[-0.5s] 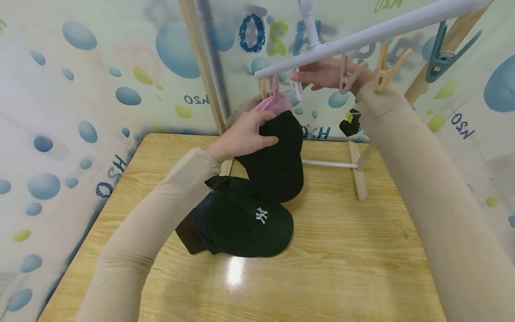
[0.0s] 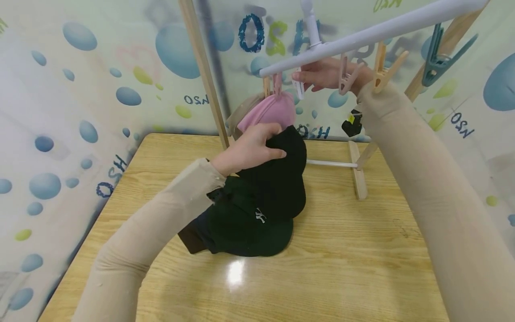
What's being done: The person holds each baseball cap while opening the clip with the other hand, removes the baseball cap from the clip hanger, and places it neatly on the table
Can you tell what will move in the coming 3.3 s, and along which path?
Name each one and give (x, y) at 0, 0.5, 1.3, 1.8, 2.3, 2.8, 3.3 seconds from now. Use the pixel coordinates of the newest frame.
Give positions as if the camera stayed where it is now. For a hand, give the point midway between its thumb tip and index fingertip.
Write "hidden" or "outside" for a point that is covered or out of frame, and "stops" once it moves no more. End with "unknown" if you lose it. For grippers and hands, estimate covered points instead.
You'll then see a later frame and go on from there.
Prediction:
black baseball cap: (280, 177) (270, 199) (275, 212) (278, 219) (268, 219) stops
left hand: (276, 149) (273, 173) (242, 208) (249, 214) (233, 211) (235, 208) (238, 203)
right hand: (288, 78) (289, 79) (288, 80) (286, 79) (286, 77) (285, 73) (295, 103)

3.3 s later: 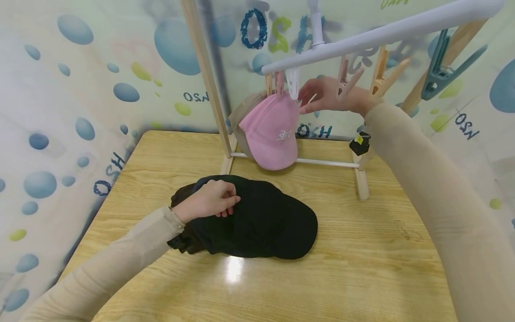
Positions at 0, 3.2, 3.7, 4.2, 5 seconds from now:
black baseball cap: (264, 219) (275, 234) stops
pink baseball cap: (272, 131) (290, 147) (290, 150) (290, 156) (291, 150)
white hanger with colored clips: (336, 47) hidden hidden (367, 45) (367, 47)
left hand: (232, 204) (284, 122) (290, 125) (292, 131) (290, 124)

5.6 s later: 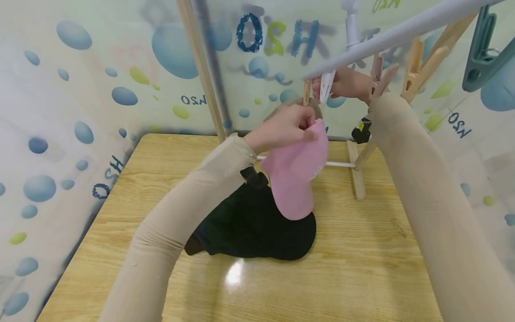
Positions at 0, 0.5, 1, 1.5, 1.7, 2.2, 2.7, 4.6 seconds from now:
pink baseball cap: (296, 168) (307, 192) (299, 208) (296, 217) (292, 218) stops
white hanger with colored clips: (360, 51) (359, 51) (359, 51) (358, 51) (359, 50) (357, 51) (355, 54) (398, 64)
left hand: (308, 134) (316, 165) (292, 185) (268, 206) (258, 214) (254, 217) (250, 217) (236, 197)
right hand: (309, 86) (308, 87) (308, 88) (308, 93) (307, 93) (306, 93) (311, 97) (295, 70)

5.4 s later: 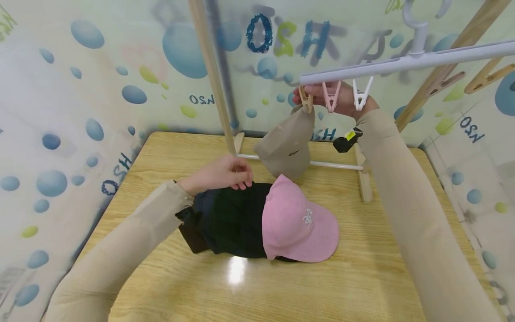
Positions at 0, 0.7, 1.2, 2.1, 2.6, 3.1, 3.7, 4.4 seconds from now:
beige baseball cap: (288, 145) (288, 145) (291, 149) (274, 149) (264, 142) (269, 132) (281, 129) (315, 159)
white hanger with colored clips: (414, 62) (411, 64) (411, 64) (413, 65) (416, 63) (394, 61) stops
left hand: (246, 179) (272, 130) (285, 133) (269, 129) (259, 118) (264, 110) (276, 102) (315, 130)
right hand: (296, 91) (294, 98) (294, 98) (299, 91) (300, 90) (304, 95) (316, 109) (337, 149)

